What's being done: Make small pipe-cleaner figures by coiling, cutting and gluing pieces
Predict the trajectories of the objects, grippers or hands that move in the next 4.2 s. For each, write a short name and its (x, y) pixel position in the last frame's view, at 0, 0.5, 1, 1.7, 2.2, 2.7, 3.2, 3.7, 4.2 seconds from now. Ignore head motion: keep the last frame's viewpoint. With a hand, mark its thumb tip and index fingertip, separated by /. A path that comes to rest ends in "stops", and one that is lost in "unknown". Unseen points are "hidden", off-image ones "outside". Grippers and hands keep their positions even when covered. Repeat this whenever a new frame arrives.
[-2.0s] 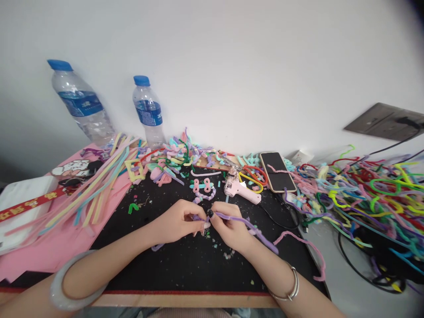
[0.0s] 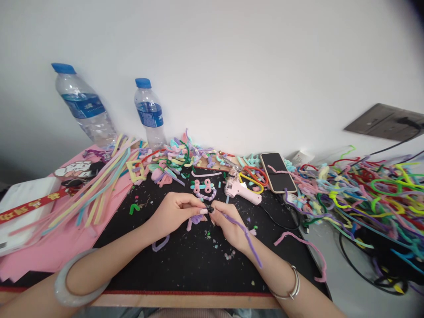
long purple pipe cleaner with a coiled end: (230, 218) (231, 215) (230, 209) (233, 217) (236, 214) (240, 205) (228, 198) (206, 204) (216, 196)
left hand: (204, 210)/(205, 211) (206, 213)/(208, 210) (207, 204)/(209, 204) (211, 220)/(207, 222) (213, 227)/(204, 231) (214, 240)/(202, 241) (189, 189)/(181, 197) (186, 184)/(178, 194) (191, 184)/(185, 195)
right hand: (211, 208)/(217, 223) (214, 207)/(219, 222) (221, 203)/(225, 217) (216, 204)/(221, 218) (218, 201)/(225, 215) (224, 194)/(231, 209) (215, 191)/(222, 203) (196, 202)/(199, 211) (203, 191)/(208, 202)

